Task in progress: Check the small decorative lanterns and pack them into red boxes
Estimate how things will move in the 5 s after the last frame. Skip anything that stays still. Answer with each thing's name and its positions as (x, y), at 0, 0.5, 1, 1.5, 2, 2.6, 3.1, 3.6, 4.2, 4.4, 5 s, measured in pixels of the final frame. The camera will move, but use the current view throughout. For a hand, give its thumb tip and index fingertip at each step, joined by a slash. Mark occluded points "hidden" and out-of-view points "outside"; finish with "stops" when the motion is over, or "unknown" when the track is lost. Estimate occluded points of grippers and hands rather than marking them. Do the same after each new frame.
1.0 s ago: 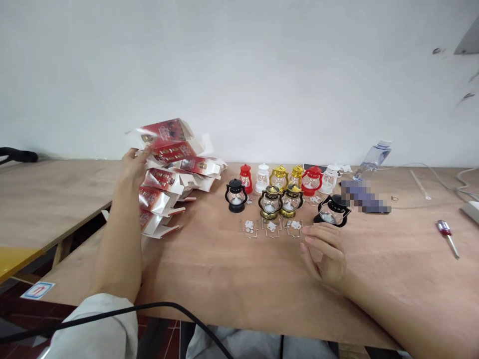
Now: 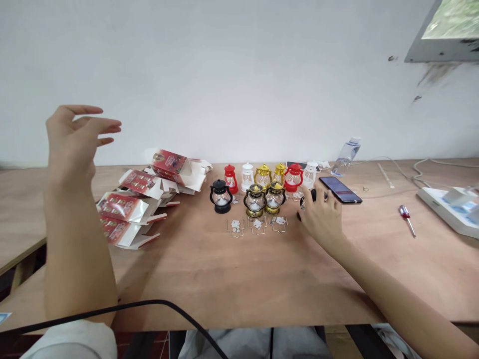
small black lantern: (311, 204) (284, 219) (258, 235) (256, 233) (258, 235) (269, 251) (261, 239) (263, 246) (241, 241) (242, 239) (247, 249)
silver wire lantern handle: hidden (281, 203) (264, 221) (266, 222) (289, 223) (285, 229) (289, 233) (322, 189) (303, 223) (302, 222) (296, 219)
small white battery cover: hidden hidden hidden hidden hidden hidden hidden hidden (245, 252) (249, 243) (248, 236)
left hand: (114, 125)/(98, 110) (270, 250)/(267, 214) (264, 257)/(258, 238) (262, 253)/(252, 238) (261, 257)/(252, 239) (264, 273)/(254, 254) (260, 261)/(250, 247) (259, 269)/(251, 245) (253, 249)/(248, 234) (252, 246)/(253, 227) (255, 250)/(260, 235)
right hand: (304, 203)/(303, 189) (295, 210)/(297, 200) (264, 245)/(268, 242) (271, 239)/(273, 241) (298, 222)/(297, 226) (282, 221)/(285, 231) (290, 216)/(293, 229) (314, 186)/(313, 192) (298, 219)/(299, 226) (277, 226)/(275, 228) (262, 246)/(261, 250)

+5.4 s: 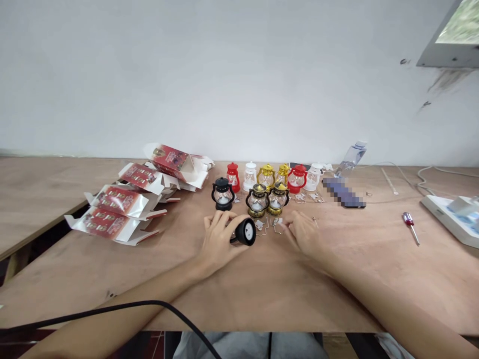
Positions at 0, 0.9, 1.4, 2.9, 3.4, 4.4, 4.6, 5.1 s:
small black lantern: (242, 231) (243, 234) (247, 240) (248, 246) (248, 241) (248, 242) (249, 244) (250, 247)
small white battery cover: (249, 231) (251, 234) (255, 241) (256, 245) (257, 243) (295, 216) stops
left hand: (248, 240)/(249, 220) (249, 242)/(250, 221) (255, 246)/(255, 226) (259, 251)/(255, 231) (258, 249)/(255, 229) (257, 248)/(255, 227) (259, 249)/(258, 230) (259, 252)/(259, 233)
right hand: (283, 223)/(284, 229) (294, 219)/(292, 218) (271, 236)/(270, 237) (257, 248)/(258, 246) (268, 248)/(259, 248) (270, 236)/(268, 238) (261, 244)/(260, 246) (261, 246)/(262, 249)

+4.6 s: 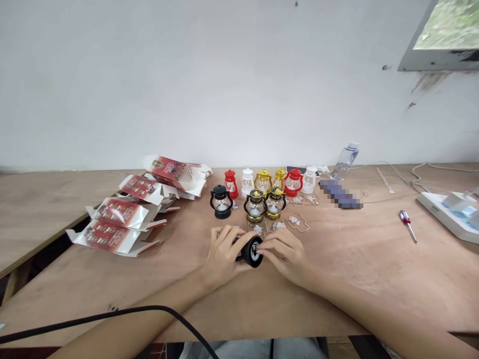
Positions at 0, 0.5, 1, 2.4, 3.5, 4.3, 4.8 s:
left hand: (258, 254)/(256, 235) (259, 258)/(258, 238) (260, 257)/(257, 235) (257, 251)/(249, 243) stops
right hand: (260, 250)/(259, 251) (260, 251)/(261, 254) (261, 252)/(260, 254) (263, 250)/(256, 250) (264, 250)/(258, 249) (263, 249)/(262, 252) (272, 242)/(270, 243)

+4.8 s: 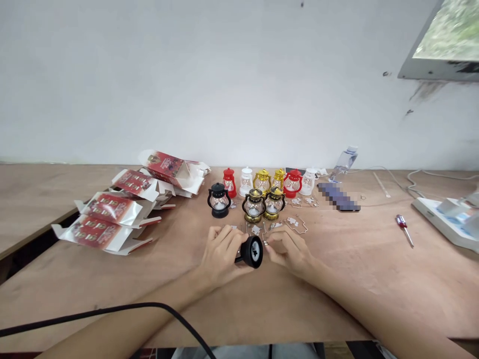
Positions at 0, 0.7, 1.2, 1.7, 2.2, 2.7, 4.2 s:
small black lantern: (249, 250) (247, 250) (246, 251) (247, 251) (248, 252) (249, 255) (314, 198)
left hand: (256, 256)/(247, 243) (253, 255)/(246, 242) (253, 256)/(247, 241) (253, 256)/(246, 242) (255, 257)/(248, 242) (257, 258)/(252, 244) (260, 288)/(276, 285)
right hand: (271, 244)/(269, 244) (299, 221)/(304, 230) (300, 218)/(296, 221) (305, 222)/(287, 219) (291, 218)/(281, 216) (261, 253)/(257, 257) (315, 188)/(324, 184)

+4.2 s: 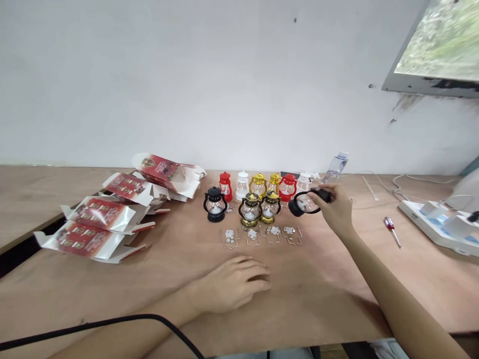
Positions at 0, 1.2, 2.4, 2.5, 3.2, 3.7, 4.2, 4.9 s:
small black lantern: (308, 201) (293, 211) stops
small black lantern: (216, 204) (216, 204) (216, 204) (216, 205) (251, 250) (253, 267) (272, 224) (260, 247)
left hand: (258, 292)/(273, 289) (256, 289)/(270, 287) (223, 217)/(207, 202) (223, 216)/(209, 203) (239, 254)/(246, 255) (256, 286)/(261, 256) (230, 234)/(231, 235) (230, 232)/(228, 236)
right hand: (310, 192)/(318, 188) (293, 212)/(296, 193) (291, 222)/(299, 207) (286, 230)/(291, 219) (262, 256)/(282, 228) (251, 272)/(245, 250) (261, 244)/(259, 231) (249, 268)/(248, 242)

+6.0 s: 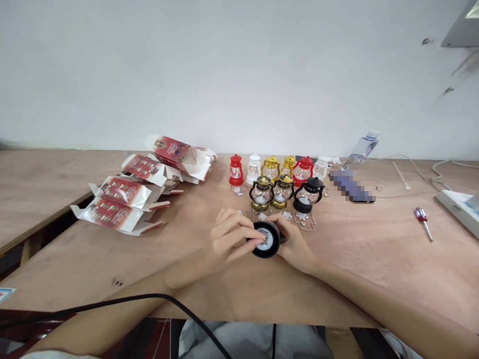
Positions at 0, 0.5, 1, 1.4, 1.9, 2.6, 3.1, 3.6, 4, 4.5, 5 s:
small black lantern: (267, 237) (267, 236) (268, 233) (268, 234) (267, 235) (272, 223) (269, 226) (269, 229) (267, 233) (265, 233) (270, 227)
left hand: (260, 240)/(262, 239) (251, 223)/(250, 223) (244, 225)/(243, 225) (245, 224)/(244, 225) (262, 236)/(264, 235) (245, 217)/(247, 217) (243, 219)/(244, 219) (243, 212)/(242, 214) (258, 231)/(263, 233) (256, 230)/(264, 231) (263, 244)/(275, 225)
right hand: (261, 244)/(265, 229) (262, 242)/(267, 227) (264, 238)/(268, 224) (264, 239)/(268, 224) (264, 241)/(266, 226) (264, 234)/(271, 221) (263, 236)/(270, 223) (263, 237)/(269, 225) stops

